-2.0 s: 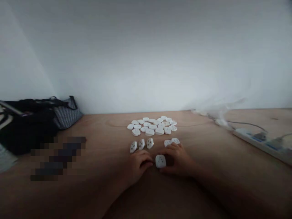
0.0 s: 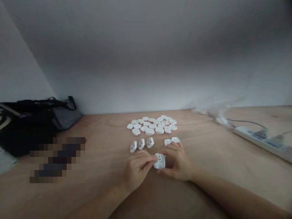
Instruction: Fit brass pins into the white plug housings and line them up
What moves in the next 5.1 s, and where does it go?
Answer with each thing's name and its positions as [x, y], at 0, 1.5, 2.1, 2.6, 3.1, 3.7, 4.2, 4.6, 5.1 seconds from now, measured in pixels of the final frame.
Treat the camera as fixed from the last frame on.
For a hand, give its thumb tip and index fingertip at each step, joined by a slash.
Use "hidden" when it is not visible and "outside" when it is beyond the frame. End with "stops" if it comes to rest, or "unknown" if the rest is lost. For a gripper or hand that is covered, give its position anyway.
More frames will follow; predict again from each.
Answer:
white plug housing: [160, 161] [160, 160] [158, 164] [158, 163] [158, 164] [157, 165] [158, 162] [155, 162] [153, 159]
left hand: [156, 161]/[159, 160] [152, 156]/[153, 157] [156, 157]/[156, 160] [158, 158]/[157, 160] [156, 156]/[156, 160] [156, 157]/[154, 156] [159, 177]/[158, 156] [156, 171]/[157, 157] [153, 167]/[155, 153]
right hand: [159, 173]/[158, 157] [161, 171]/[158, 155] [158, 176]/[156, 157] [157, 176]/[156, 157] [157, 176]/[155, 157] [156, 179]/[154, 157] [158, 175]/[156, 154] [163, 170]/[161, 153] [166, 152]/[166, 152]

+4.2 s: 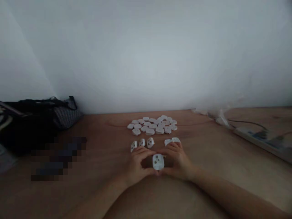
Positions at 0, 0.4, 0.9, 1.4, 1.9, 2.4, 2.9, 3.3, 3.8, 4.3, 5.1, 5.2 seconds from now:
white plug housing: [158, 162] [156, 162] [154, 159] [154, 159] [156, 161] [158, 165] [159, 161] [160, 160] [159, 141] stops
white plug housing: [168, 142] [168, 142] [168, 142] [168, 142] [168, 142] [168, 142] [168, 142] [168, 142] [168, 142] [168, 143] [164, 160] [164, 160]
brass pin: hidden hidden [165, 152] [159, 159] [159, 160] [160, 164] hidden hidden hidden hidden hidden hidden
left hand: [160, 177]/[158, 155] [156, 171]/[158, 157] [153, 167]/[155, 153] [154, 167]/[156, 155] [158, 168]/[157, 155] [161, 174]/[159, 158] [162, 171]/[159, 154] [160, 170]/[154, 154] [159, 173]/[164, 157] [158, 168]/[163, 157] [156, 165]/[160, 165] [156, 164]/[159, 163]
right hand: [158, 175]/[157, 154] [163, 170]/[161, 153] [167, 152]/[166, 152] [161, 158]/[164, 159] [160, 161]/[162, 162] [160, 167]/[158, 159] [162, 176]/[158, 155] [161, 172]/[160, 155] [158, 146]/[159, 138] [166, 146]/[165, 136] [166, 172]/[161, 154] [167, 172]/[161, 154]

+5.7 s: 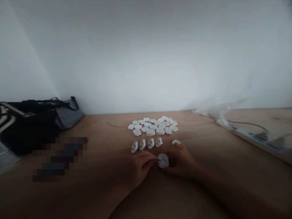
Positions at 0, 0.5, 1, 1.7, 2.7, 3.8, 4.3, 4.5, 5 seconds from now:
white plug housing: [163, 161] [163, 161] [162, 161] [170, 151] [166, 157] [161, 165] [162, 163] [161, 164] [157, 159]
brass pin: hidden hidden hidden hidden [155, 163] [160, 160] hidden hidden hidden
left hand: [156, 160]/[158, 161] [158, 163]/[162, 164] [160, 166]/[164, 162] [155, 162]/[162, 156] [152, 161]/[152, 165] [159, 161]/[161, 160] [164, 184]/[160, 151] [164, 180]/[163, 154] [157, 167]/[157, 151]
right hand: [165, 170]/[162, 157] [164, 172]/[161, 158] [163, 171]/[161, 157] [169, 158]/[169, 147] [167, 167]/[165, 153] [162, 176]/[158, 159] [162, 175]/[159, 155] [161, 177]/[160, 158] [166, 164]/[163, 161]

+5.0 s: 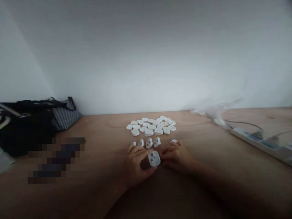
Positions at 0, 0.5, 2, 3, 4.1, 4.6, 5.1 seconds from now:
white plug housing: [154, 159] [154, 160] [155, 161] [158, 162] [163, 141] stops
white plug housing: [174, 142] [174, 142] [174, 142] [174, 142] [173, 143] [168, 153] [166, 159]
left hand: [155, 166]/[154, 151] [155, 168]/[155, 153] [157, 170]/[156, 155] [161, 173]/[158, 154] [161, 180]/[165, 161] [157, 171]/[154, 170] [151, 165]/[159, 166]
right hand: [164, 163]/[160, 161] [167, 162]/[165, 165] [163, 161]/[160, 162] [161, 177]/[155, 153] [167, 146]/[167, 135] [171, 158]/[171, 154] [169, 169]/[162, 154]

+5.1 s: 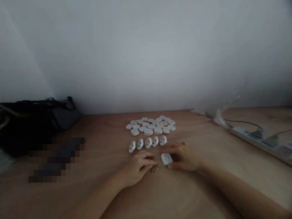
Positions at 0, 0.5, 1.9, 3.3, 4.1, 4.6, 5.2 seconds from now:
white plug housing: [167, 159] [162, 159] [158, 160] [160, 162] [158, 164] [158, 163] [154, 156]
left hand: [152, 165]/[159, 165] [153, 160]/[151, 165] [157, 159]/[157, 157] [153, 157]/[153, 159] [157, 160]/[153, 158] [160, 176]/[159, 155] [156, 165]/[154, 150]
right hand: [169, 168]/[162, 154] [163, 170]/[161, 156] [156, 171]/[156, 156] [160, 173]/[157, 157] [159, 175]/[155, 157] [160, 177]/[159, 152] [162, 174]/[161, 170]

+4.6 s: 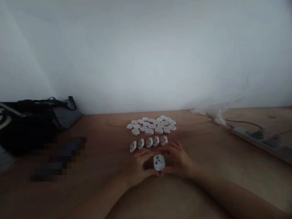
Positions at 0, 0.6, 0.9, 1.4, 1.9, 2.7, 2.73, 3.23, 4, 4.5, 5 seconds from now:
white plug housing: [159, 162] [155, 156] [155, 157] [157, 160] [158, 161] [159, 160] [159, 160] [159, 160] [160, 160] [172, 138] [172, 139]
left hand: [161, 176]/[160, 155] [156, 165]/[154, 150] [156, 167]/[155, 152] [159, 171]/[157, 154] [161, 170]/[158, 154] [162, 169]/[159, 155] [162, 168]/[159, 155] [163, 169]/[159, 154] [163, 169]/[159, 154] [162, 173]/[161, 155] [161, 179]/[165, 159]
right hand: [160, 177]/[159, 152] [163, 174]/[161, 170] [166, 159]/[166, 160] [164, 155]/[166, 159] [163, 154]/[167, 160] [164, 153]/[168, 160] [164, 153]/[168, 160] [163, 154]/[163, 154] [163, 175]/[159, 155] [172, 144]/[171, 135] unknown

